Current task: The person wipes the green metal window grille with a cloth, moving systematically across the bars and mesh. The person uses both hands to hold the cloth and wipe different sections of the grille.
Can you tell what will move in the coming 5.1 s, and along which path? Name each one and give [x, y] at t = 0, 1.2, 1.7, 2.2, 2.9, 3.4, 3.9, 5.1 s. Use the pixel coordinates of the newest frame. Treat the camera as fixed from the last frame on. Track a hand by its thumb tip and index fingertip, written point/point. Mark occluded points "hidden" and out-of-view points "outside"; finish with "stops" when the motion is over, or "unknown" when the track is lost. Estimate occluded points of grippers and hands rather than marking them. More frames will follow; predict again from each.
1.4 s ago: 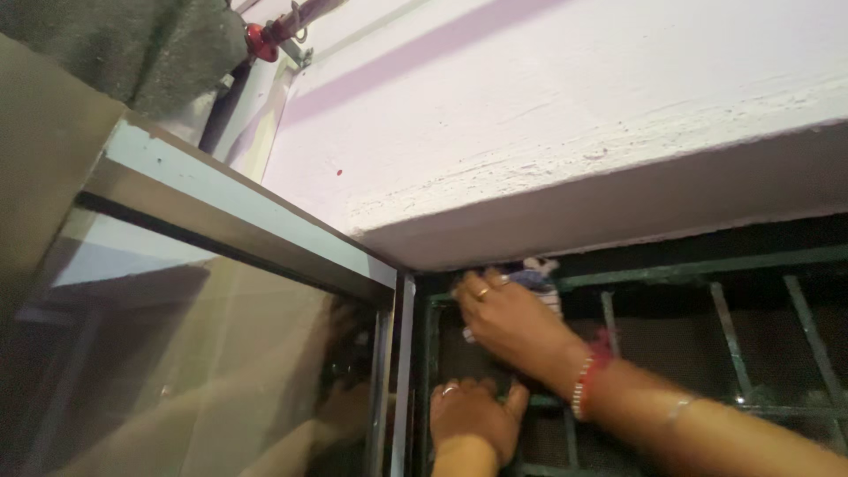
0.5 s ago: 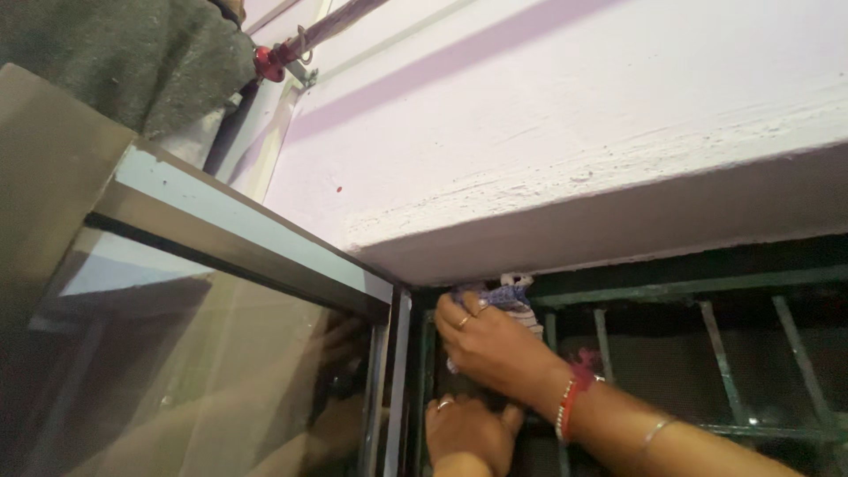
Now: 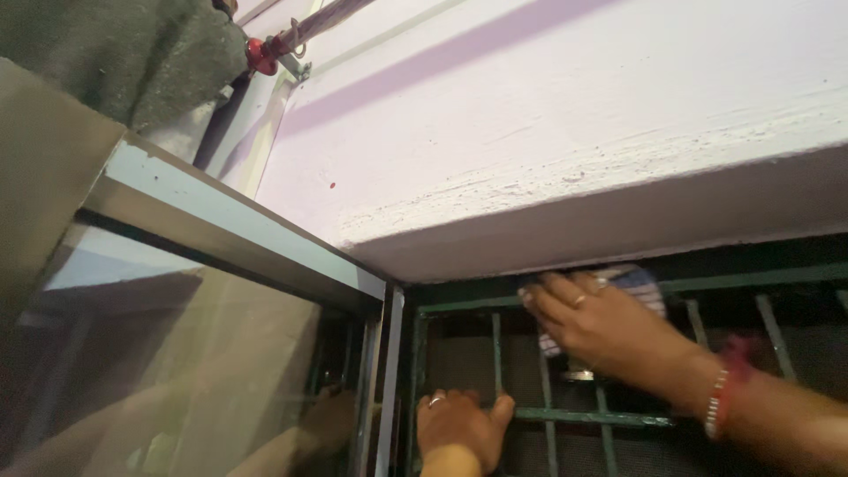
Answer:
blue and white checked cloth: [612, 294] [640, 312] [615, 323] [683, 309] [685, 308] [716, 307] [745, 305] [825, 298]
left hand: [508, 393]/[468, 405] [499, 411]/[497, 385] [492, 403]/[483, 381] [490, 394]/[484, 384] [495, 383]/[473, 401] [489, 380]/[471, 400] [489, 382]/[466, 392] [563, 367]/[538, 310]
right hand: [565, 324]/[515, 291] [623, 322]/[589, 286] [618, 324]/[587, 293] [626, 315]/[600, 284] [644, 316]/[604, 282] [726, 314]/[674, 270] [752, 319]/[720, 265] [844, 317]/[800, 260]

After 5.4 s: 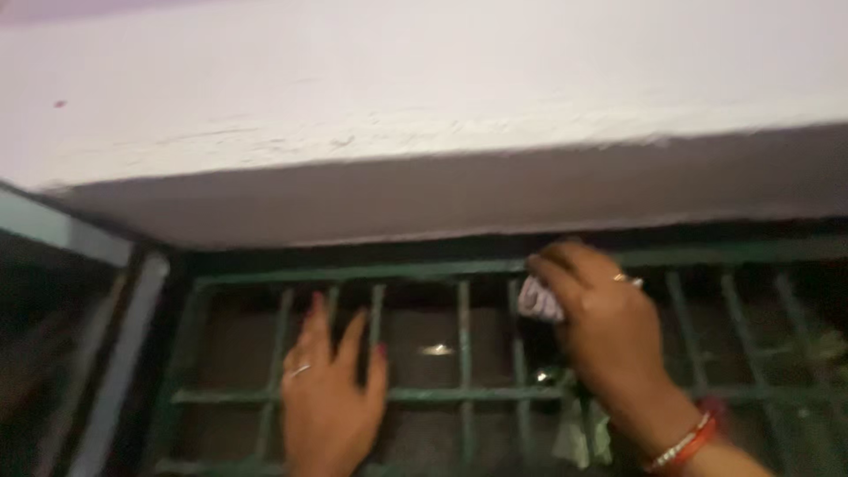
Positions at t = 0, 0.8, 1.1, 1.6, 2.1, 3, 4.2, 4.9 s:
blue and white checked cloth: [542, 301] [656, 290] [634, 283] [758, 298] [811, 271] [788, 293] [769, 308] [796, 311]
left hand: [379, 349]/[356, 308] [382, 379]/[346, 320] [381, 379]/[348, 321] [382, 383]/[347, 336] [388, 382]/[348, 339] [386, 385]/[350, 352] [561, 362]/[552, 309] [563, 359]/[552, 313]
right hand: [571, 305]/[537, 263] [682, 323]/[655, 257] [653, 310]/[640, 250] [776, 329]/[750, 244] outside/[830, 232] [783, 314]/[775, 307] [801, 289]/[786, 287] [809, 313]/[783, 320]

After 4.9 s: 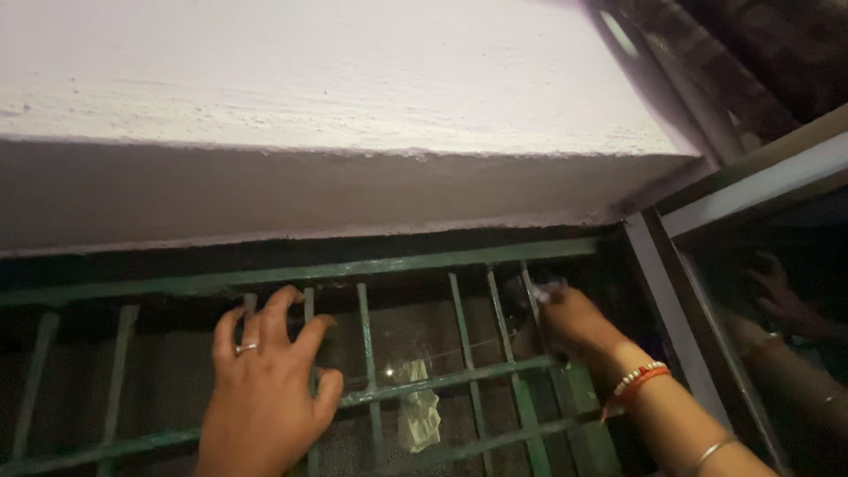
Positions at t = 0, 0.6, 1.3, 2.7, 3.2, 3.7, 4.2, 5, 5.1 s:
blue and white checked cloth: [538, 299] [521, 357] [544, 280] [368, 303] [378, 311] [341, 334] [389, 311] [304, 345] [309, 349]
left hand: [326, 371]/[324, 321] [326, 372]/[323, 319] [330, 364]/[324, 308] [328, 352]/[335, 307] [338, 350]/[338, 299] [247, 306]/[234, 289] [234, 310]/[231, 301] [240, 285]/[297, 300] [240, 285]/[303, 304]
right hand: [544, 301]/[530, 308] [538, 338]/[513, 334] [566, 313]/[549, 280] [398, 307]/[393, 278] [388, 308]/[393, 278] [378, 280]/[345, 301] [411, 243]/[375, 267] [383, 236]/[324, 293] [374, 239]/[331, 292]

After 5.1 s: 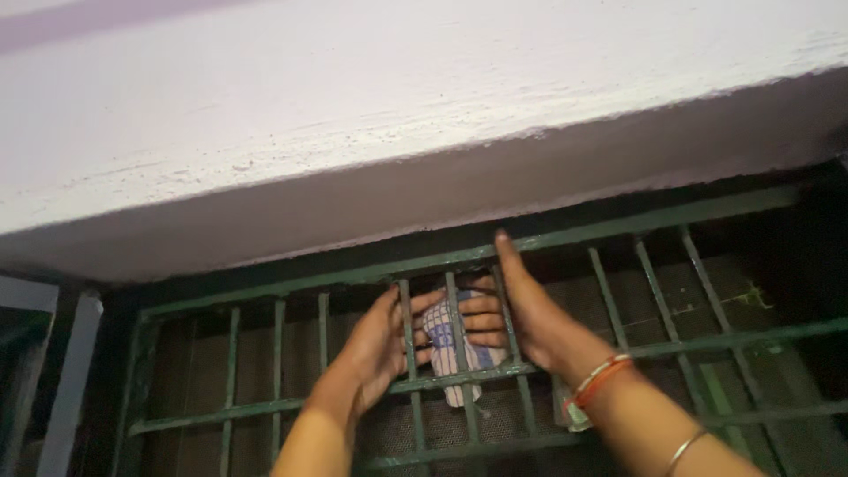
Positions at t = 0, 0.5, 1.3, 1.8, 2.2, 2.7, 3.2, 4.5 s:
blue and white checked cloth: [456, 339] [441, 340] [420, 336] [414, 325] [411, 349] [401, 334] [414, 376] [321, 368]
left hand: [396, 285]/[447, 299] [396, 302]/[413, 290] [380, 314]/[375, 309] [379, 326]/[381, 311] [405, 340]/[400, 322] [370, 327]/[372, 323] [393, 355]/[393, 344] [192, 341]/[184, 318]
right hand: [505, 235]/[470, 287] [501, 238]/[478, 284] [499, 256]/[489, 271] [497, 257]/[471, 287] [498, 258]/[470, 293] [497, 258]/[470, 296] [490, 259]/[477, 290] [328, 333]/[323, 333]

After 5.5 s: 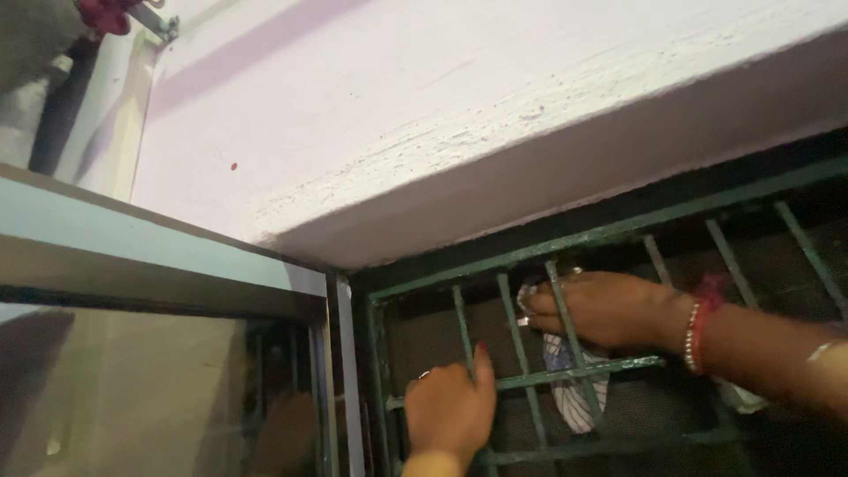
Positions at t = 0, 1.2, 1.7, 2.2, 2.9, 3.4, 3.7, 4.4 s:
blue and white checked cloth: [572, 364] [574, 344] [532, 362] [492, 333] [467, 339] [473, 342] [463, 372] [464, 327]
left hand: [481, 349]/[468, 398] [483, 328]/[491, 324] [506, 344]/[499, 335] [473, 331]/[439, 304] [438, 342]/[436, 348] [436, 345]/[433, 336] [446, 363]/[438, 364] [432, 376]/[438, 341]
right hand: [569, 325]/[531, 315] [615, 339]/[576, 325] [576, 333]/[538, 314] [561, 319]/[552, 293] [568, 315]/[562, 295] [569, 314]/[564, 296] [569, 308]/[565, 290] [573, 314]/[572, 299]

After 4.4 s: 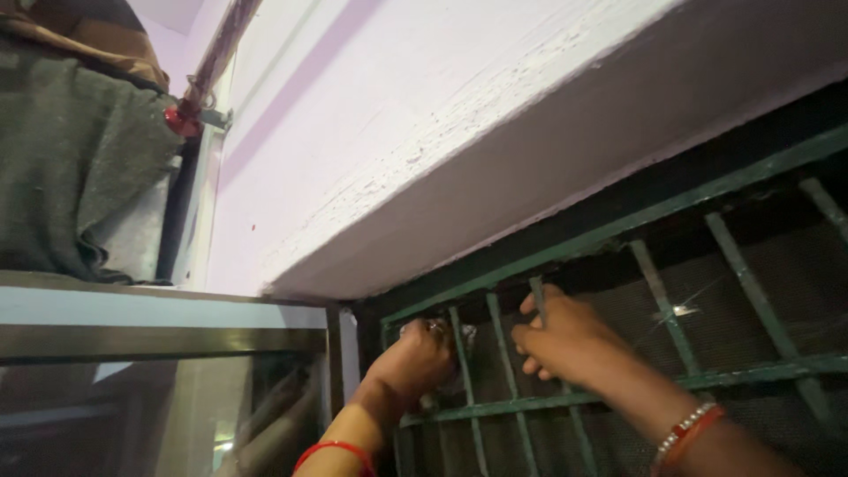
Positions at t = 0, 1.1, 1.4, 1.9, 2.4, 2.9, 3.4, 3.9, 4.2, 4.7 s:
blue and white checked cloth: [448, 342] [401, 343] [385, 338] [371, 371] [369, 374] [399, 412] [409, 402] [545, 434] [580, 472] [560, 439]
left hand: [416, 390]/[420, 357] [395, 322]/[397, 311] [340, 333]/[334, 316] [298, 395]/[305, 336] [295, 386]/[306, 335] [310, 368]/[322, 317] [327, 372]/[329, 323] [463, 442]/[426, 370] [463, 445]/[428, 375] [454, 440]/[422, 389]
right hand: [515, 332]/[528, 313] [381, 389]/[404, 333] [397, 345]/[386, 312] [372, 373]/[364, 347] [367, 367]/[356, 349] [412, 393]/[412, 383] [432, 374]/[418, 375] [595, 439]/[570, 416] [612, 476]/[613, 447] [553, 424]/[554, 420]

